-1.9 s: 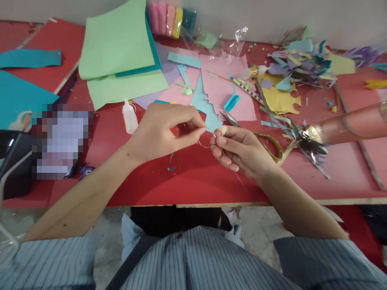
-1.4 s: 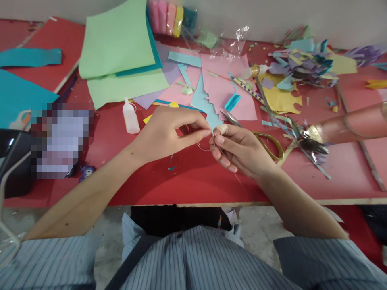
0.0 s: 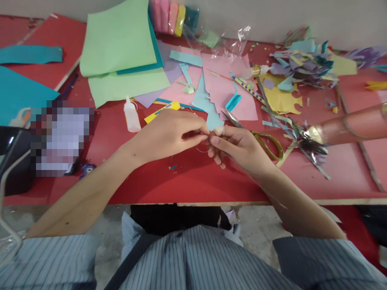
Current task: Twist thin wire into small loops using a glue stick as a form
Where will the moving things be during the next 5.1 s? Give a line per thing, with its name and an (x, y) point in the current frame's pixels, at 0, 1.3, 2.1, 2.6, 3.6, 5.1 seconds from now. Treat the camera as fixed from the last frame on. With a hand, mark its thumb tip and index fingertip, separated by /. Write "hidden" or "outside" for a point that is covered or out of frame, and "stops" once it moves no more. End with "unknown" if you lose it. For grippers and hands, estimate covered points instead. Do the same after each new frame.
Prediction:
left hand: (205, 136)/(206, 140) (210, 133)/(206, 136) (204, 130)/(200, 134) (203, 129)/(200, 136) (207, 139)/(206, 140) (206, 137)/(202, 140)
right hand: (209, 137)/(210, 145) (220, 125)/(220, 135) (212, 128)/(213, 140) (207, 134)/(212, 144) (207, 132)/(214, 144) (206, 137)/(213, 147)

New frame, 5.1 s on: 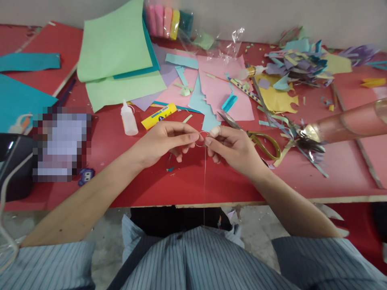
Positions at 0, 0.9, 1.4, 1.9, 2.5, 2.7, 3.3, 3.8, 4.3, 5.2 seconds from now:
thin silver wire: (204, 145) (205, 142) (203, 146) (201, 150) (203, 148) (204, 145) (198, 141) (200, 142) (199, 142) (200, 138)
left hand: (202, 138)/(198, 141) (200, 132)/(196, 139) (203, 138)/(195, 142) (203, 140)/(197, 146) (200, 142)/(199, 137) (200, 144)/(198, 138) (196, 136)/(197, 137) (195, 136)/(197, 131) (195, 135)/(199, 132) (194, 133)/(200, 126)
right hand: (201, 139)/(210, 148) (206, 135)/(209, 145) (205, 136)/(204, 137) (201, 141)/(203, 143) (203, 136)/(207, 138) (206, 131)/(211, 135) (201, 136)/(206, 141) (204, 130)/(208, 141) (203, 131)/(207, 145) (207, 126)/(212, 143)

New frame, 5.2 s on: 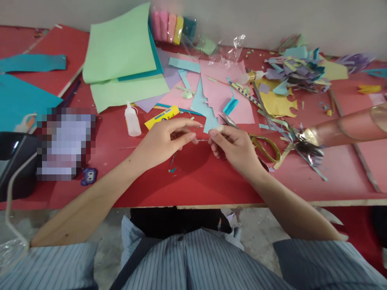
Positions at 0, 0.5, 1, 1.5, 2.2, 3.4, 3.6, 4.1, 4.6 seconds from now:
thin silver wire: (203, 140) (202, 134) (201, 137) (203, 131) (202, 139) (201, 131) (202, 137) (205, 137) (206, 144)
yellow glue stick: (162, 117) (162, 117) (162, 117) (184, 117) (207, 126) (204, 145) (202, 154) (204, 157) (200, 165)
left hand: (196, 135)/(202, 128) (189, 123)/(192, 100) (181, 114)/(174, 101) (184, 123)/(184, 117) (202, 122)/(207, 131) (204, 131)/(199, 142) (205, 137)/(198, 150) (205, 139)/(195, 146) (206, 148)/(191, 154)
right hand: (209, 129)/(213, 145) (205, 138)/(207, 148) (199, 147)/(195, 153) (208, 136)/(201, 146) (204, 139)/(206, 146) (199, 153)/(206, 150) (202, 156)/(208, 157) (210, 152)/(207, 152) (203, 154)/(207, 136)

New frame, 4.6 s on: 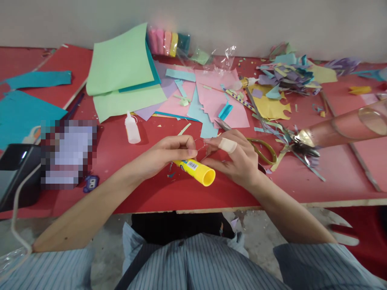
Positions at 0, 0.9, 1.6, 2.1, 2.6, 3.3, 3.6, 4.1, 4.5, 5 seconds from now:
thin silver wire: (201, 149) (190, 124) (199, 143) (199, 145) (200, 144) (201, 132) (206, 133) (205, 140) (206, 144) (201, 150)
yellow glue stick: (195, 169) (193, 142) (199, 161) (194, 163) (194, 161) (201, 139) (200, 143) (202, 151) (201, 155) (200, 165)
left hand: (200, 153)/(187, 159) (187, 127)/(182, 138) (199, 142)/(192, 152) (197, 144)/(190, 153) (199, 141)/(191, 151) (195, 134)/(197, 138) (194, 136)/(196, 138) (196, 142)/(198, 143) (197, 147)/(200, 148) (197, 152)/(195, 156)
right hand: (199, 159)/(201, 142) (204, 145)/(198, 144) (207, 140)/(207, 141) (204, 144)/(205, 145) (205, 145)/(205, 147) (214, 134)/(213, 136) (216, 134)/(216, 133) (210, 137)/(209, 136) (208, 142)/(208, 140) (206, 149)/(202, 143)

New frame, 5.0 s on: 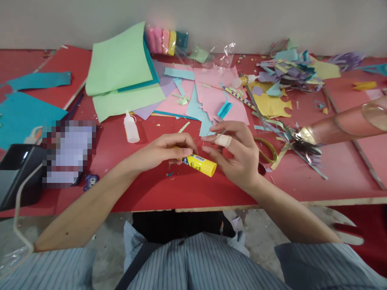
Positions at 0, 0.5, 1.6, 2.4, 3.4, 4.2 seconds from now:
yellow glue stick: (198, 164) (192, 165) (199, 140) (198, 139) (198, 162) (192, 144)
left hand: (195, 151)/(194, 155) (195, 149)/(191, 159) (191, 132)/(196, 143) (190, 131)/(199, 145) (194, 152)/(198, 157) (190, 132)/(190, 138)
right hand: (205, 147)/(200, 141) (200, 150)/(199, 150) (205, 140)/(210, 146) (203, 141)/(207, 148) (205, 156)/(203, 162) (213, 144)/(214, 155)

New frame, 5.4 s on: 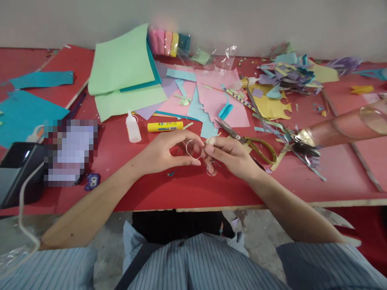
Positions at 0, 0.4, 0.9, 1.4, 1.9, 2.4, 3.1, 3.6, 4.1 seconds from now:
thin silver wire: (200, 152) (201, 155) (200, 163) (202, 146) (200, 144) (201, 145) (198, 150) stops
left hand: (202, 164)/(203, 149) (202, 165)/(204, 150) (195, 175)/(202, 159) (206, 150)/(200, 145) (209, 146)/(200, 141) (208, 147)/(205, 140) (202, 161)/(204, 146) (204, 163)/(202, 149) (200, 157)/(202, 146)
right hand: (205, 147)/(206, 158) (205, 147)/(207, 159) (202, 158)/(204, 169) (207, 139)/(207, 152) (207, 139)/(206, 155) (205, 141)/(203, 156) (202, 144)/(210, 159) (202, 143)/(211, 162) (200, 144)/(205, 159)

